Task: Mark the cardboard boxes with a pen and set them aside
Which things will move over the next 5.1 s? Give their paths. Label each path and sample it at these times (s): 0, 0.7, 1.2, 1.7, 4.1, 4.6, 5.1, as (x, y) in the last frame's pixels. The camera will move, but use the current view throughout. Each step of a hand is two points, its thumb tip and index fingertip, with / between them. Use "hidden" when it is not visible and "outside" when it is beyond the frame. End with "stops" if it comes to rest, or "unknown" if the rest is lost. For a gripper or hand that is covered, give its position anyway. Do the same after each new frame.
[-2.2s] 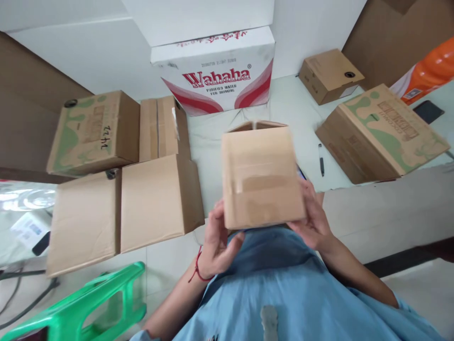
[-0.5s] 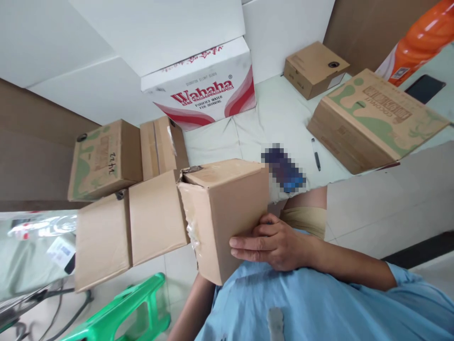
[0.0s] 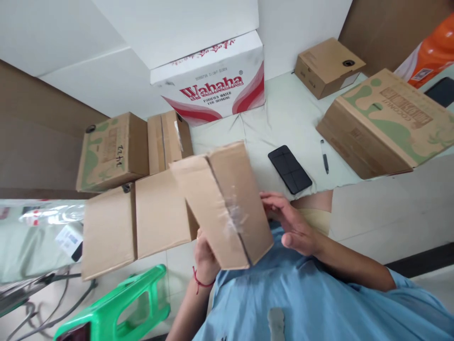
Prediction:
plain taped cardboard box with torn corner: (223, 205) (239, 186) (237, 185) (248, 180) (243, 172) (246, 176) (248, 180)
black and clear pen: (324, 156) (324, 156) (322, 154) (355, 168) (245, 205) (248, 198) (291, 184)
right hand: (278, 244)/(261, 200) (284, 200)/(271, 185) (322, 165)/(328, 164) (321, 163)/(323, 154) (227, 214)/(230, 219) (232, 208)/(235, 216) (267, 179)/(257, 177)

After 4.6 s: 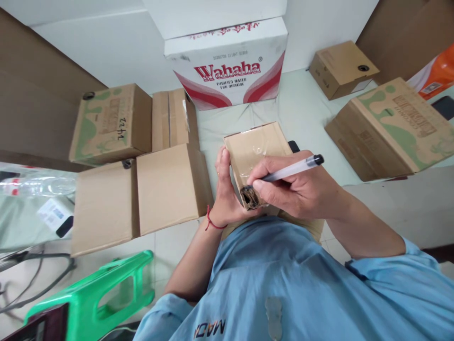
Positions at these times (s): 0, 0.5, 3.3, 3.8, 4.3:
plain taped cardboard box with torn corner: (260, 163) (262, 167) (239, 149) (222, 163) (234, 158)
black and clear pen: (289, 170) (354, 151) hidden (328, 155) (328, 155)
black smartphone: (294, 147) (294, 147) (332, 177) (285, 171) (293, 175)
right hand: (256, 186)/(258, 195) (303, 157)/(292, 155) (312, 190)/(339, 173) (283, 186)/(295, 167) (246, 219)/(281, 165)

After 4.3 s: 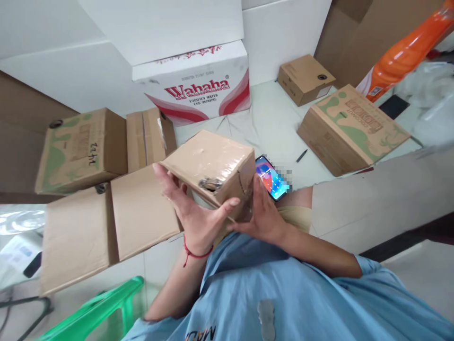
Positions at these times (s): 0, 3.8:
plain taped cardboard box with torn corner: (211, 170) (8, 149)
green-printed coconut cardboard box: (350, 129) (212, 172)
right hand: (228, 228)/(255, 172) (249, 203)/(247, 209)

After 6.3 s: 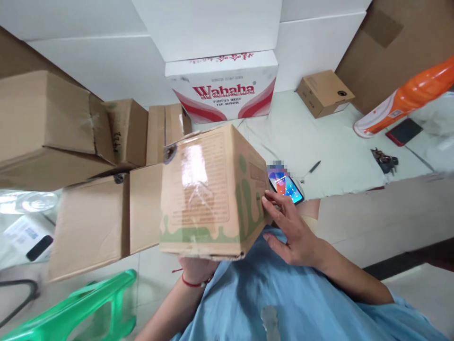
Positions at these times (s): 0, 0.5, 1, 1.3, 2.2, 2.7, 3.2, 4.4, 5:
green-printed coconut cardboard box: (213, 192) (181, 213) (224, 177) (212, 156) (244, 176) (247, 193) (243, 198) (230, 202) (241, 181)
right hand: (266, 234)/(263, 199) (253, 250)/(235, 243) (271, 236)/(260, 214) (275, 208)/(265, 175) (274, 189)/(264, 181) (282, 198)/(271, 200) (275, 216)/(268, 195) (274, 227)/(268, 193) (305, 170)/(297, 164)

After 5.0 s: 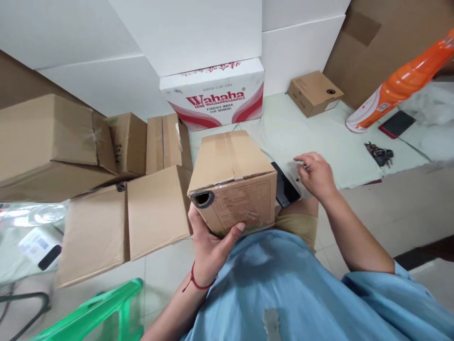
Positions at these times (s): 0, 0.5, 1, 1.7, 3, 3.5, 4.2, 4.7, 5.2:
green-printed coconut cardboard box: (233, 182) (235, 179) (238, 168) (239, 149) (236, 143) (236, 142) (234, 141) stops
black and clear pen: (306, 168) (303, 163) (321, 227) (262, 181) (269, 174) (267, 173) (263, 172) (265, 172) (267, 174)
left hand: (242, 221)/(207, 199) (233, 211)/(202, 183) (244, 193)/(216, 160) (234, 170)/(210, 136) (239, 167)/(213, 135) stops
right hand: (298, 168)/(290, 163) (313, 166)/(314, 163) (267, 217)/(277, 203) (231, 175)/(228, 169) (229, 161)/(228, 160) (225, 161)/(224, 159) (222, 165)/(221, 163) (223, 166)/(223, 167) (227, 169)/(226, 172)

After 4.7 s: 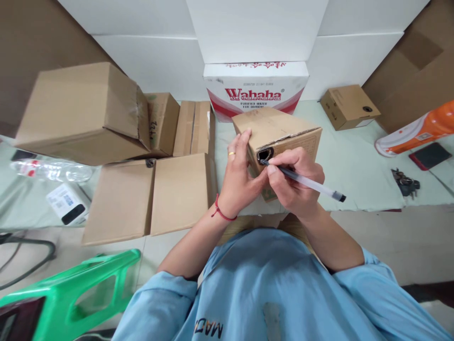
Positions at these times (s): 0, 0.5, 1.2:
black and clear pen: (305, 181) (305, 183) (299, 203)
left hand: (272, 167)/(255, 129) (271, 168)/(255, 130) (265, 184)/(259, 152)
right hand: (270, 168)/(270, 169) (269, 171)/(270, 174) (274, 194)/(273, 193)

